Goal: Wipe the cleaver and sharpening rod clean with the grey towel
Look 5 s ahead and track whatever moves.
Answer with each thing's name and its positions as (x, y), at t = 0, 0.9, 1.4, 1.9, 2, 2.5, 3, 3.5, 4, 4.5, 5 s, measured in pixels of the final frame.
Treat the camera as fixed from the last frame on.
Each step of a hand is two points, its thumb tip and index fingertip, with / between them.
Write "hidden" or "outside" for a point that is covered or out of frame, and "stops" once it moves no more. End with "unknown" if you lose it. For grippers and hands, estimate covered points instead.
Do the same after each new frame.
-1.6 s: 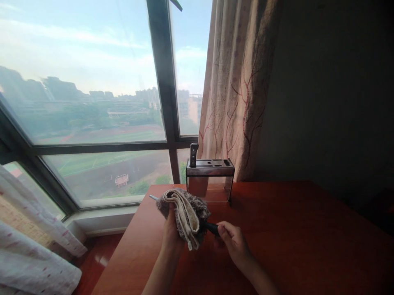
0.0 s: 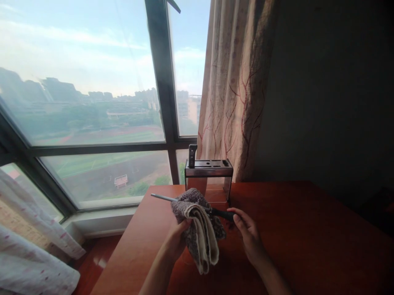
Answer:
grey towel: (198, 225) (191, 223) (197, 225) (197, 228) (198, 228) (195, 225) (195, 226) (187, 223) (196, 229) (184, 223) (184, 222)
sharpening rod with black handle: (197, 206) (200, 210) (196, 213) (194, 214) (193, 215) (191, 214) (194, 214) (196, 214) (195, 214) (194, 217) (198, 212)
left hand: (192, 219)/(194, 217) (186, 210)/(185, 206) (197, 214)/(195, 207) (198, 218)/(195, 212) (198, 219)/(195, 213) (197, 215)/(192, 207) (193, 215)/(189, 209) (185, 210)/(183, 206) (195, 215)/(196, 214) (181, 209)/(180, 205) (180, 208)/(179, 204)
right hand: (235, 216)/(229, 211) (228, 223)/(222, 216) (219, 231)/(214, 221) (220, 228)/(211, 226) (221, 224)/(211, 226) (216, 235)/(210, 221) (221, 227)/(214, 224) (224, 227)/(220, 221) (217, 237)/(211, 228) (225, 223)/(215, 226) (230, 227)/(226, 220)

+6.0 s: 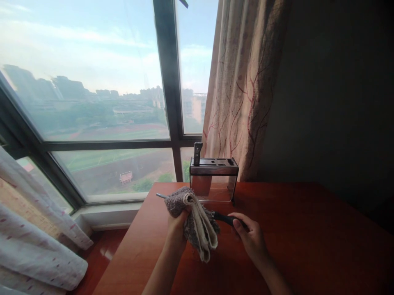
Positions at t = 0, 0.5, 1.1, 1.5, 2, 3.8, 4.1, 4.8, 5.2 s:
grey towel: (193, 220) (181, 215) (204, 226) (191, 219) (180, 214) (174, 214) (171, 213) (202, 222) (203, 224)
sharpening rod with black handle: (203, 211) (209, 210) (199, 210) (206, 212) (212, 210) (218, 207) (211, 212) (200, 208) (203, 209)
left hand: (190, 207)/(187, 201) (177, 202)/(179, 199) (202, 215)/(197, 205) (188, 206)/(185, 201) (176, 202)/(175, 198) (172, 206)/(166, 198) (161, 204)/(166, 201) (201, 213)/(196, 204) (203, 213)/(200, 207)
right hand: (235, 220)/(228, 218) (243, 219)/(237, 214) (232, 220)/(228, 230) (240, 218)/(236, 230) (246, 218)/(242, 211) (254, 209)/(250, 204) (247, 210)/(246, 224) (229, 223)/(230, 218) (227, 225)/(226, 223)

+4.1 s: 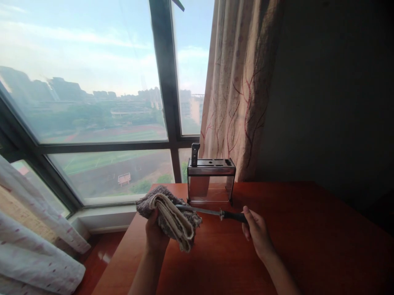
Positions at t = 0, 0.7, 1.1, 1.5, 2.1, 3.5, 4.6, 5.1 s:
grey towel: (169, 215) (201, 223) (202, 225) (197, 223) (174, 213) (185, 218) (199, 223) (189, 215)
sharpening rod with black handle: (209, 212) (198, 209) (201, 209) (201, 213) (205, 214) (201, 217) (197, 214) (184, 212)
left hand: (159, 206)/(164, 203) (199, 213)/(195, 205) (201, 214)/(198, 208) (196, 213)/(192, 205) (169, 203)/(170, 200) (182, 207)/(184, 204) (197, 212)/(198, 207) (181, 205)/(187, 198)
right hand: (245, 209)/(244, 223) (227, 223)/(228, 218) (225, 225)/(225, 223) (232, 216)/(231, 235) (238, 213)/(238, 229) (228, 226)/(223, 234) (218, 234)/(215, 235) (199, 256)/(195, 240)

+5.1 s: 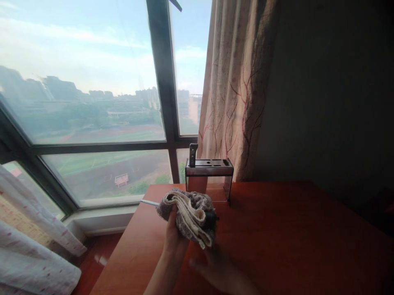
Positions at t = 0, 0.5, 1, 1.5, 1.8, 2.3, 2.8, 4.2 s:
grey towel: (188, 216) (215, 203) (245, 199) (239, 204) (240, 204) (243, 205) (243, 205) (246, 205)
sharpening rod with black handle: (182, 212) (198, 212) (223, 213) (226, 215) (222, 211) (224, 197) (227, 207) (226, 209)
left hand: (179, 206)/(185, 199) (208, 221)/(202, 202) (211, 221)/(212, 218) (217, 225)/(219, 234) (211, 221)/(214, 230) (208, 218)/(209, 227) (217, 227)/(216, 236) (210, 222)/(217, 236)

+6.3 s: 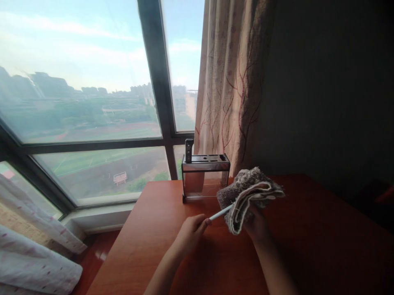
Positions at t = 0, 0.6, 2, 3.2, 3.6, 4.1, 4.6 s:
sharpening rod with black handle: (229, 208) (225, 203) (230, 217) (229, 216) (228, 207) (225, 204) (227, 203)
left hand: (210, 220)/(210, 229) (205, 215)/(205, 218) (215, 224)/(217, 240) (213, 221)/(216, 241) (209, 218)/(208, 225) (205, 216)/(204, 215) (206, 215)/(207, 225)

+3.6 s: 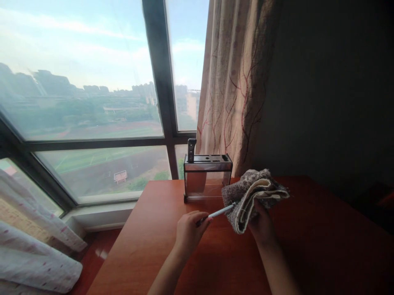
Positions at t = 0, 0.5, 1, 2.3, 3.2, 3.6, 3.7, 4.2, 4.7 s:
grey towel: (251, 197) (245, 197) (249, 200) (244, 204) (243, 199) (247, 201) (246, 202) (249, 198) (254, 198)
left hand: (211, 219)/(209, 225) (206, 216)/(205, 215) (207, 216)/(209, 226) (214, 219)/(214, 231) (210, 218)/(207, 220) (212, 221)/(211, 231) (212, 221)/(211, 232) (205, 215)/(204, 217) (207, 218)/(208, 221)
right hand: (254, 199)/(254, 192) (242, 201)/(245, 191) (246, 205)/(247, 196) (243, 207)/(243, 200) (242, 201)/(244, 193) (246, 203)/(248, 198) (247, 203)/(249, 197) (254, 200)/(254, 193) (257, 199)/(254, 193)

